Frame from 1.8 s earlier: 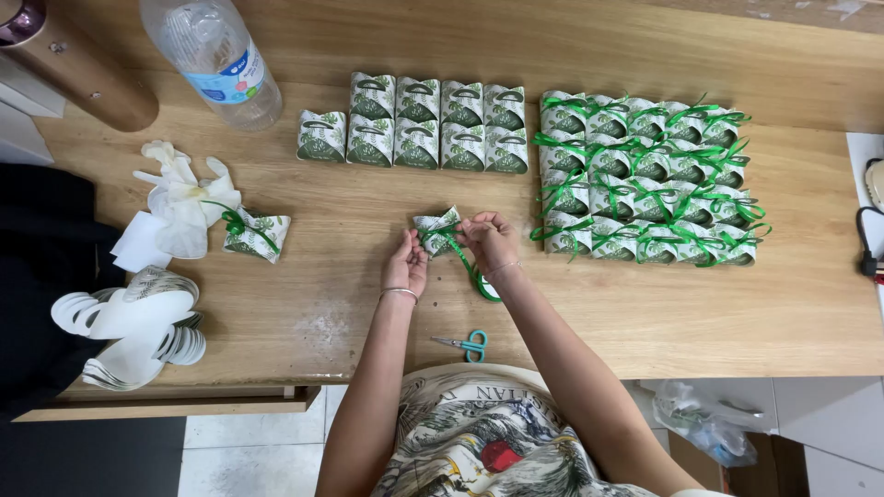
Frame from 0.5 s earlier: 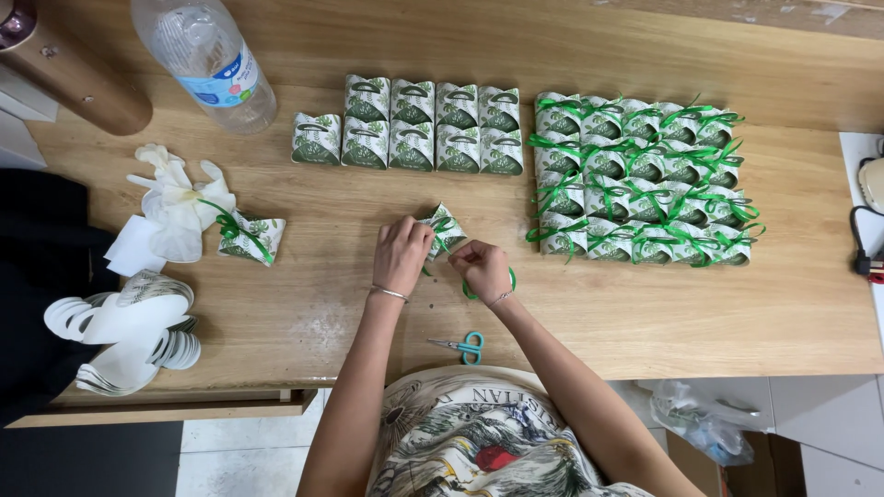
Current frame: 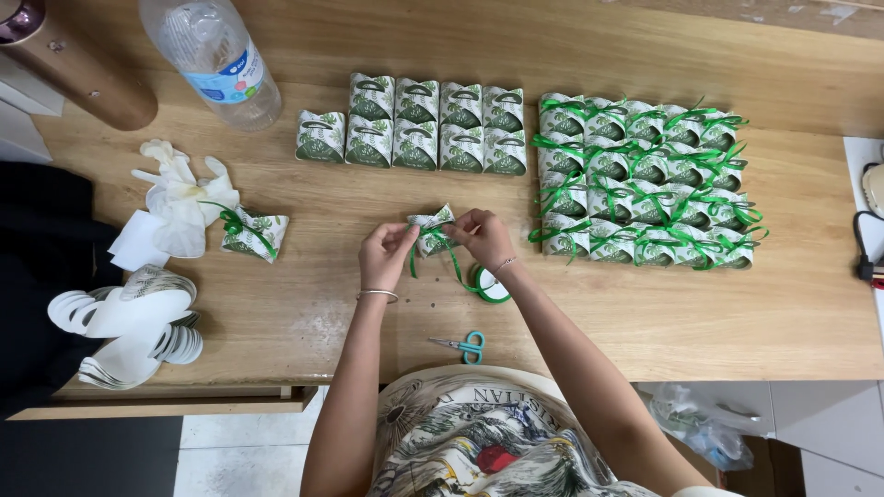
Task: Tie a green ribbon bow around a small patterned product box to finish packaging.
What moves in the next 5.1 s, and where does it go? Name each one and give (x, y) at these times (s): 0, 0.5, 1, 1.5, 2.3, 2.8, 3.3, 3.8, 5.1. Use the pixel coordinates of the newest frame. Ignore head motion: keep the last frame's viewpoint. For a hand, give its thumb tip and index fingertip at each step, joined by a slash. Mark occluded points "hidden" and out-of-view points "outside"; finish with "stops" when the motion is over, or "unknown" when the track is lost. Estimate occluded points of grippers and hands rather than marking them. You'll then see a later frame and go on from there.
small teal scissors: (463, 345) (463, 345) (463, 345) (463, 345) (457, 342) (484, 337) (471, 274) (410, 258) (528, 332)
green ribbon strand: (439, 236) (434, 239) (432, 238) (439, 261) (436, 252) (428, 256) (419, 257) (402, 266) (491, 318)
left hand: (415, 229)/(409, 226) (411, 225)/(413, 233) (406, 223)/(405, 232) (400, 227)/(376, 213) (445, 263)/(436, 257) (436, 272)/(435, 264) (417, 265)/(422, 261) (403, 268)/(410, 264) (446, 228)/(451, 227)
right hand: (447, 230)/(459, 232) (434, 228)/(443, 219) (439, 215)/(449, 211) (453, 242)/(466, 238) (466, 356)/(472, 341) (489, 346)/(482, 353) (470, 274)/(489, 269) (432, 261)/(456, 244) (525, 342)/(538, 335)

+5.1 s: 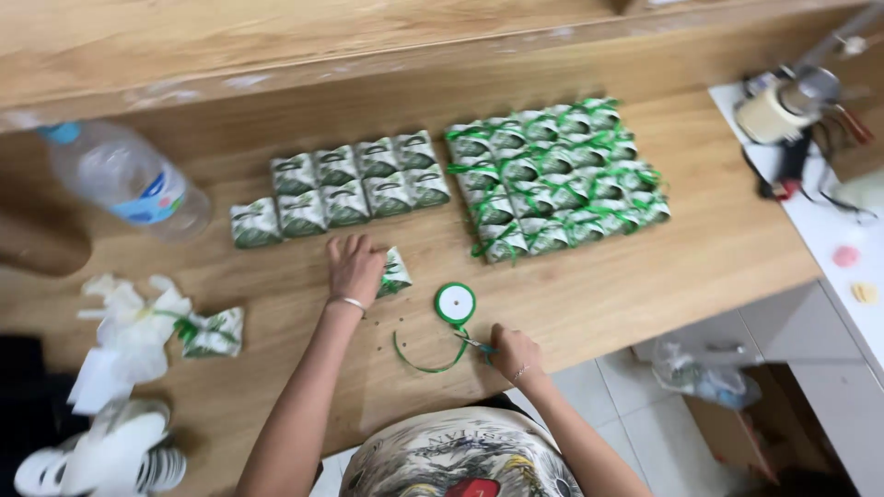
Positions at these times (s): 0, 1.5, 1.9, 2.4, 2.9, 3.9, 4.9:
green patterned gift box: (388, 272) (524, 262) stops
small teal scissors: (477, 344) (520, 312) (520, 312) (520, 312) (472, 334) (445, 329) (445, 329)
green ribbon strand: (425, 367) (425, 367) (425, 367) (425, 367) (425, 367) (431, 322) (397, 314)
left hand: (379, 266)/(383, 264) (543, 254)/(538, 249) (544, 255)/(538, 252) (453, 311)/(447, 311) (380, 380)/(376, 379) (417, 347)/(416, 338) (363, 327)/(354, 333)
right hand: (488, 353)/(498, 343) (601, 348)/(603, 343) (604, 352)/(604, 346) (549, 356)/(551, 352) (473, 331)/(484, 318) (441, 308)/(442, 309) (457, 283)/(446, 289)

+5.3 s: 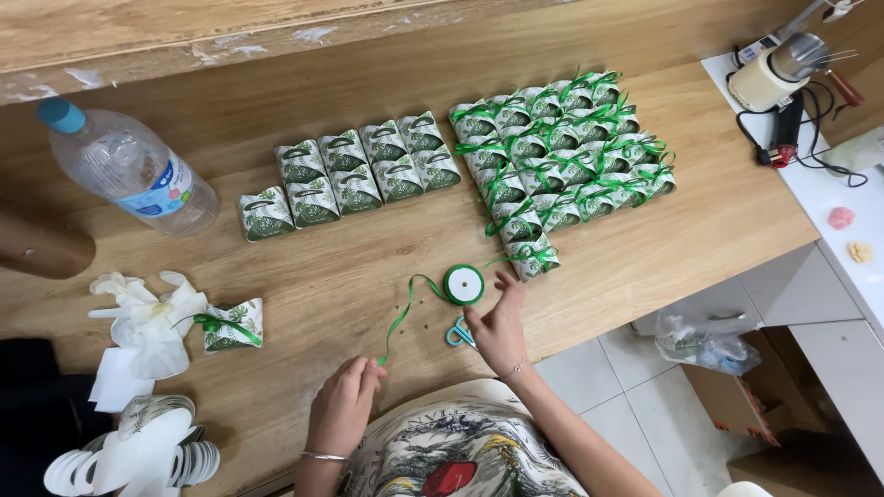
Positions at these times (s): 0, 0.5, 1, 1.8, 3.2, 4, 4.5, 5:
green patterned gift box: (438, 170) (438, 170) (438, 170) (435, 171) (396, 317) (399, 323) (399, 313) (393, 303)
green ribbon strand: (402, 315) (394, 351) (411, 333) (513, 315) (403, 321) (403, 325) (415, 319) (407, 315)
left hand: (373, 363)/(378, 374) (383, 345)/(391, 372) (399, 327)/(401, 357) (431, 168)/(430, 156) (396, 324)/(390, 310) (395, 318)/(386, 321) (387, 301)/(381, 297) (379, 296)/(372, 299)
right hand: (469, 309)/(504, 285) (406, 357)/(402, 348) (416, 353)/(407, 323) (518, 301)/(510, 305) (406, 317)/(408, 320) (401, 318)/(399, 328) (409, 302)/(406, 312) (406, 299)/(399, 301)

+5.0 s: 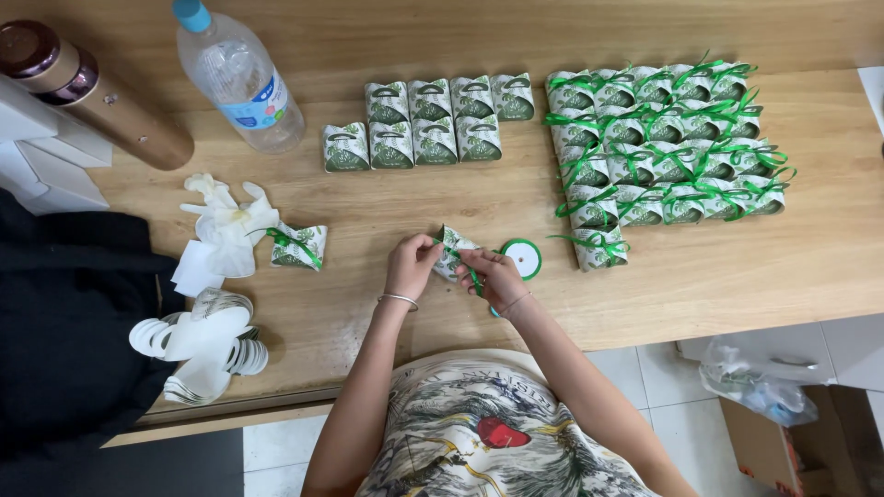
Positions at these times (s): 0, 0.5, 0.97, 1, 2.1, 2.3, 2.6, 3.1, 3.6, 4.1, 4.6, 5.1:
green patterned gift box: (453, 255) (446, 252) (442, 260) (442, 260) (438, 255) (445, 254) (437, 245) (442, 219) (434, 227) stops
green ribbon strand: (467, 268) (447, 251) (445, 252) (446, 252) (438, 240) (446, 265) (450, 272) (451, 280) (431, 278) (444, 275) (445, 268) (447, 250)
left hand: (442, 245)/(434, 247) (429, 239)/(431, 251) (432, 232)/(435, 241) (432, 233)/(436, 242) (427, 192)/(412, 186) (451, 197)/(437, 191) (461, 213)/(451, 205) (461, 334)/(453, 326) (420, 251)/(426, 253) (447, 228)/(451, 242) (443, 226)/(447, 236) (445, 237)/(449, 237)
right hand: (467, 255)/(460, 255) (452, 259)/(452, 254) (452, 264)/(450, 265) (452, 264)/(449, 267) (456, 261)/(447, 264) (448, 250)/(437, 260) (448, 241)/(437, 257) (448, 225)/(434, 229) (443, 233)/(433, 238) (451, 242)/(449, 244) (454, 248)/(451, 250) (453, 260)/(465, 240)

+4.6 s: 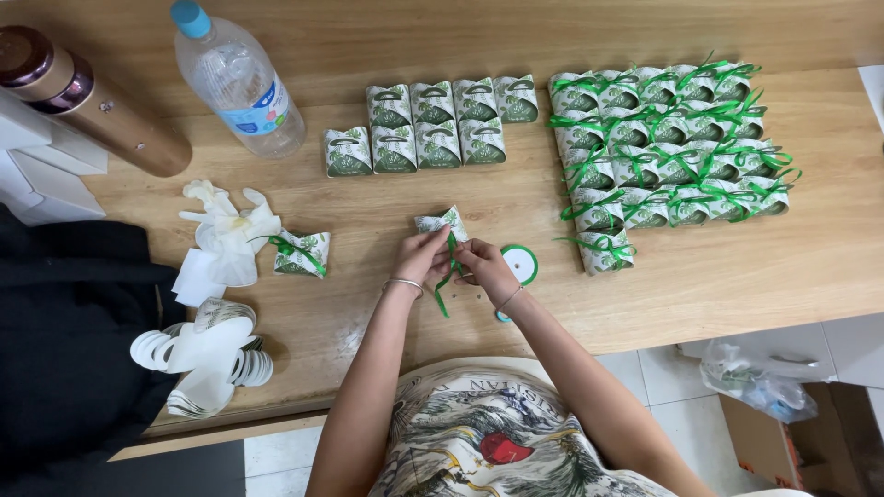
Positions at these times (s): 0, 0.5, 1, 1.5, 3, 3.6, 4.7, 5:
green patterned gift box: (441, 231) (443, 232) (443, 231) (450, 232) (455, 238) stops
green ribbon strand: (449, 272) (450, 254) (453, 258) (455, 263) (474, 265) (454, 254) stops
left hand: (446, 230)/(451, 239) (448, 241)/(452, 241) (453, 241)/(451, 244) (456, 239)/(457, 241) (451, 235)/(451, 236) (446, 240)/(451, 248) (438, 244)/(441, 252) (448, 244)/(444, 265)
right hand: (457, 251)/(454, 253) (457, 264)/(469, 243) (472, 255)/(461, 261) (483, 260)/(479, 248) (499, 277)/(499, 280) (471, 252)/(466, 247) (457, 254)/(455, 246) (456, 261)/(454, 256)

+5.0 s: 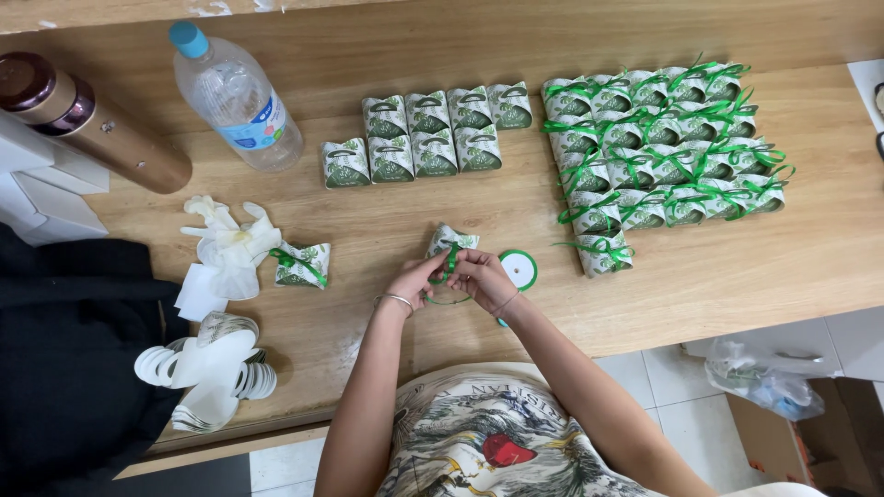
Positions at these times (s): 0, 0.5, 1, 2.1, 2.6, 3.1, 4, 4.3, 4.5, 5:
green ribbon strand: (450, 261) (452, 271) (459, 264) (463, 251) (457, 230) (439, 226) (452, 228) (456, 235) (454, 239) (450, 246)
left hand: (445, 249)/(443, 271) (448, 260)/(449, 272) (444, 260)/(437, 265) (412, 260)/(407, 255) (469, 252)/(455, 223) (452, 227)/(446, 234) (447, 235)/(443, 232) (442, 238)/(436, 231) (456, 245)/(455, 225) (429, 240)/(435, 237)
right hand: (455, 266)/(453, 261) (454, 282)/(452, 280) (461, 276)/(460, 269) (506, 252)/(503, 256) (456, 216)/(458, 214) (469, 250)/(460, 225) (463, 241)/(468, 240) (466, 239)/(469, 239) (462, 243)/(470, 238) (477, 242)/(482, 220)

